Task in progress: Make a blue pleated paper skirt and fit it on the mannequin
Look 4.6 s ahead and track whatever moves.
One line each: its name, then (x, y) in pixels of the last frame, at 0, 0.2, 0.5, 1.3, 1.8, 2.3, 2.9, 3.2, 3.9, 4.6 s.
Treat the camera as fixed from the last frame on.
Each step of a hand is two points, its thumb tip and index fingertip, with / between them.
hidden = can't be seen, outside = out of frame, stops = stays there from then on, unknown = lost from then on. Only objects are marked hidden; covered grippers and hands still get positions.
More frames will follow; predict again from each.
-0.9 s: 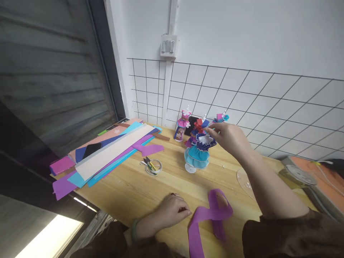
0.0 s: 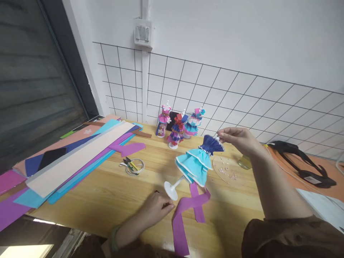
mannequin in turquoise and navy paper dress: (198, 162) (202, 171) (205, 181) (201, 151) (193, 147) (188, 145) (187, 146) (188, 145) (190, 145) (191, 166)
left hand: (173, 205)/(171, 211) (172, 206)/(170, 211) (174, 204)/(168, 212) (173, 203)/(173, 209) (173, 204)/(174, 209) (174, 204)/(174, 209) (174, 204)/(174, 208) (173, 198)/(174, 202) (189, 135)/(189, 128) (189, 158)/(189, 148)
right hand: (219, 135)/(218, 136) (221, 140)/(219, 141) (222, 149)/(220, 148) (218, 131)/(217, 131) (201, 126)/(207, 129) (193, 123)/(201, 127) (195, 125)/(195, 127) (202, 127)/(202, 124) (191, 136)/(192, 129) (191, 155)/(193, 145)

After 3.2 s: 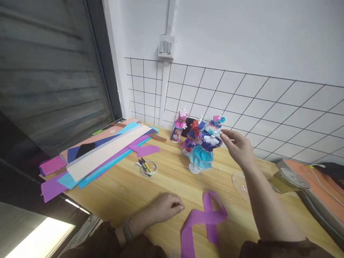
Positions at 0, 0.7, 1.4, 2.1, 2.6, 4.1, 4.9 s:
mannequin in turquoise and navy paper dress: (203, 153) (206, 154) (205, 176) (203, 178) (203, 179) (203, 163) (203, 161)
left hand: (183, 207)/(184, 211) (205, 143)/(206, 136) (203, 166)/(205, 156) (200, 166)/(200, 152) (200, 165)/(199, 152) (202, 149)/(200, 138) (193, 150)/(193, 142)
right hand: (220, 136)/(220, 132) (207, 144)/(208, 136) (206, 164)/(209, 153) (203, 167)/(207, 157) (203, 168)/(207, 157) (204, 150)/(206, 144) (214, 155)/(217, 144)

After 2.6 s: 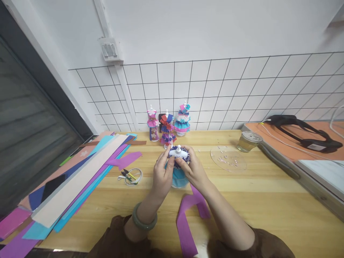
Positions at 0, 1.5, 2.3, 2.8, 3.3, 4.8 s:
mannequin in turquoise and navy paper dress: (180, 168) (178, 154) stops
long narrow purple paper strip: (191, 201) (191, 201) (191, 201) (191, 201) (195, 198) (182, 189)
left hand: (173, 157)/(171, 145) (172, 141)/(170, 131) (167, 145)/(167, 137) (164, 166)/(163, 161) (185, 196)/(183, 182) (158, 194)/(157, 195)
right hand: (176, 159)/(179, 147) (175, 142)/(176, 135) (186, 143)/(187, 132) (202, 172)/(201, 167) (204, 179)/(201, 178) (203, 187)/(201, 183)

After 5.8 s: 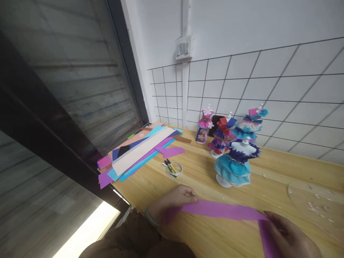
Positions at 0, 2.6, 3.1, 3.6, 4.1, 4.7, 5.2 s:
long narrow purple paper strip: (234, 211) (224, 203) (221, 202) (193, 160) (185, 161) (189, 182) (188, 184)
left hand: (200, 201)/(197, 203) (202, 207)/(204, 203) (200, 198)/(201, 197) (182, 158)/(182, 158) (175, 150)/(177, 149) (196, 175)/(199, 169) (197, 173)/(197, 168)

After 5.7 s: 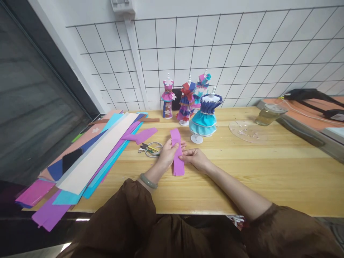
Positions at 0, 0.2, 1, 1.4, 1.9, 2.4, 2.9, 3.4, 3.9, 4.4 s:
long narrow purple paper strip: (177, 153) (178, 153) (184, 152) (179, 160) (176, 161) (177, 159) (176, 155) (144, 138) (112, 141) hidden
left hand: (182, 143)/(180, 140) (182, 144)/(180, 141) (176, 138)/(187, 142) (171, 136)/(176, 136) (161, 131)/(162, 131) (164, 134)/(164, 133) (164, 134)/(163, 133) (130, 128)/(126, 126) (107, 126)/(105, 123) unknown
right hand: (179, 158)/(177, 157) (179, 158)/(177, 157) (185, 153)/(183, 153) (181, 165)/(180, 165) (180, 169)/(180, 170) (181, 167)/(181, 166) (183, 165)/(184, 163) (182, 159)/(181, 152) (180, 156)/(179, 155) (181, 157)/(180, 155)

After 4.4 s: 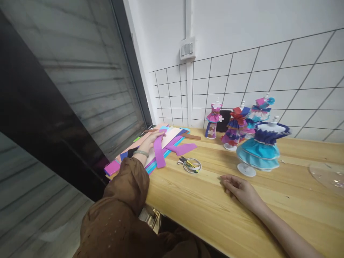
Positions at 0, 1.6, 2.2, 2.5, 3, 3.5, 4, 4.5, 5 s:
wide notched purple paper piece: (182, 149) (182, 149) (182, 149) (182, 149) (186, 148) (187, 135) (206, 129) (235, 171) (219, 182)
right hand: (222, 181)/(221, 180) (222, 181)/(221, 181) (223, 179)/(221, 181) (223, 179)/(221, 180) (222, 179)/(220, 181) (222, 180)/(220, 181) (222, 178)/(219, 178) (223, 182)/(216, 179) (225, 206)/(223, 205)

